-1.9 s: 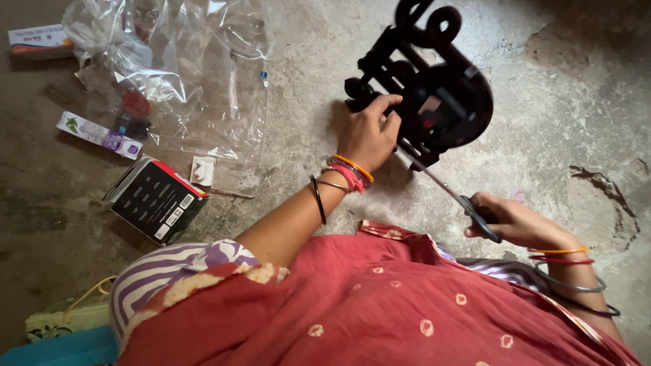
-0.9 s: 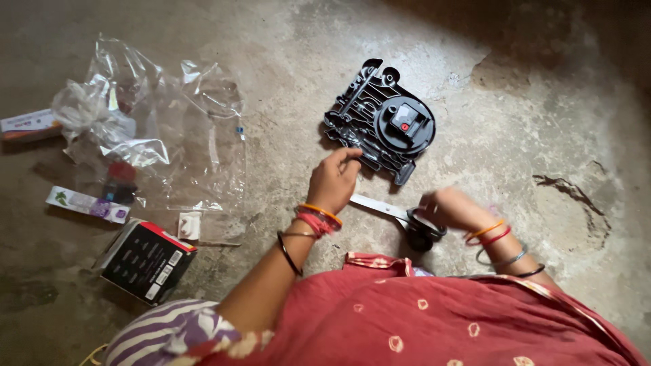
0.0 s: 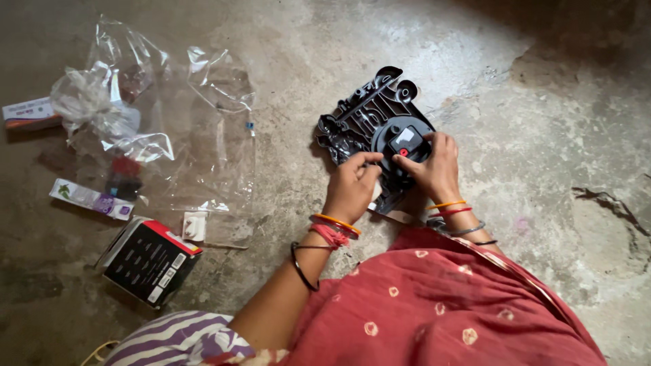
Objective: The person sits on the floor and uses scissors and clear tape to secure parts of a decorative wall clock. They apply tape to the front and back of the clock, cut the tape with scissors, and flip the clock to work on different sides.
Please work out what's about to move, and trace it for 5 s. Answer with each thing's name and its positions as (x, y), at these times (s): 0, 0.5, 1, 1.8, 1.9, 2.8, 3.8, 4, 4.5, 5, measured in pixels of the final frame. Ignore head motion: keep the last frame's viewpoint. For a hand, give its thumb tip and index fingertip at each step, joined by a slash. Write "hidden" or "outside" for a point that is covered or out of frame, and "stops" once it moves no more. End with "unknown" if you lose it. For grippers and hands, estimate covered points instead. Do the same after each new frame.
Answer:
roll of clear tape: (376, 190) (374, 193) (369, 186) (368, 183) (369, 183) (365, 179) (365, 176) (367, 175) (366, 174) (369, 170)
left hand: (377, 168)/(382, 160) (376, 171)/(380, 166) (370, 162)/(378, 159) (369, 159)/(377, 155) (369, 159)/(377, 155) (366, 154)/(376, 150) (366, 150)/(376, 147) (366, 150)/(376, 147) (365, 148)/(375, 147) (368, 141)/(381, 139)
right hand: (399, 159)/(428, 139) (421, 127)/(446, 105) (423, 129)/(445, 101) (435, 136)/(438, 109) (433, 135)/(437, 107) (423, 118)/(433, 98) (419, 125)/(422, 121) (418, 122)/(422, 121) (443, 130)/(425, 122) (451, 118)/(443, 111)

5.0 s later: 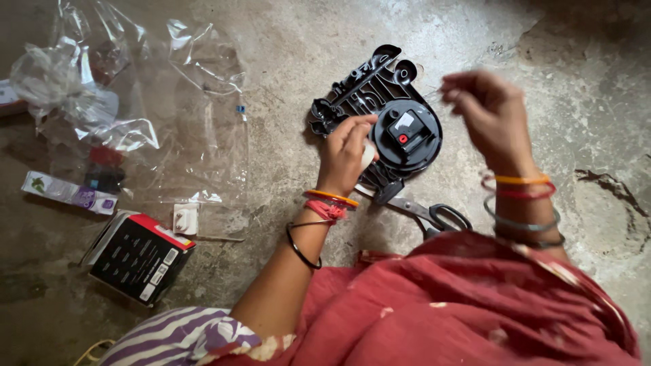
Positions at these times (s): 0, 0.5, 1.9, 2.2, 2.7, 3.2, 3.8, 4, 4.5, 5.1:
roll of clear tape: (367, 154) hidden (375, 166) (387, 179) (377, 167) (414, 211) (408, 206) stops
left hand: (365, 123)/(379, 120) (389, 144)/(403, 114) (372, 159)/(380, 143) (385, 165)/(390, 162) (373, 158)/(385, 150) (418, 202)/(430, 202) (409, 206)/(420, 197) (406, 205)/(416, 189) (407, 203)/(413, 176) (405, 199)/(417, 172)
right hand: (456, 96)/(447, 88) (408, 165)/(399, 149) (444, 129)/(442, 130) (444, 127)/(444, 128) (453, 122)/(456, 124) (470, 159)/(472, 153) (450, 152)/(456, 149) (448, 154)/(453, 153) (423, 153)/(430, 152) (429, 155)/(435, 155)

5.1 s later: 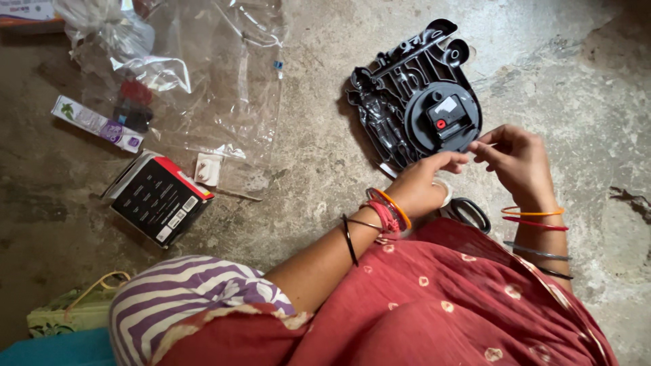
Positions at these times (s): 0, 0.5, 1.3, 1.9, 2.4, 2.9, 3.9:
roll of clear tape: (440, 193) (431, 200) (430, 199) (423, 200) (421, 203) (421, 203) (392, 182)
left hand: (443, 185)/(461, 161) (438, 197)/(456, 173) (450, 177)/(441, 184) (455, 176)/(467, 162) (458, 175)/(466, 160) (460, 177)/(467, 162) (421, 159)/(417, 133)
right hand: (474, 146)/(480, 146) (476, 161)/(479, 163) (476, 149)/(481, 153) (471, 128)/(465, 131) (418, 139)/(456, 104) (428, 128)/(461, 105) (482, 121)/(482, 121)

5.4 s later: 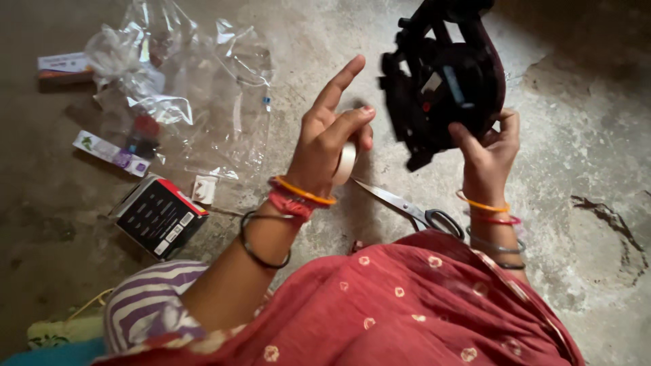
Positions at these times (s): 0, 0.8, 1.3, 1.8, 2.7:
decorative wall clock: (442, 81) (376, 125) (369, 120) stops
roll of clear tape: (345, 163) (324, 162) (340, 186) hidden hidden
left hand: (367, 118)/(362, 67) (340, 129)/(337, 79) (363, 159)/(362, 106) (366, 190)/(372, 124) (371, 186)/(362, 154)
right hand: (453, 119)/(480, 114) (375, 179)/(369, 165) (367, 159)/(368, 152) (384, 167)/(369, 162) (375, 157)/(376, 157)

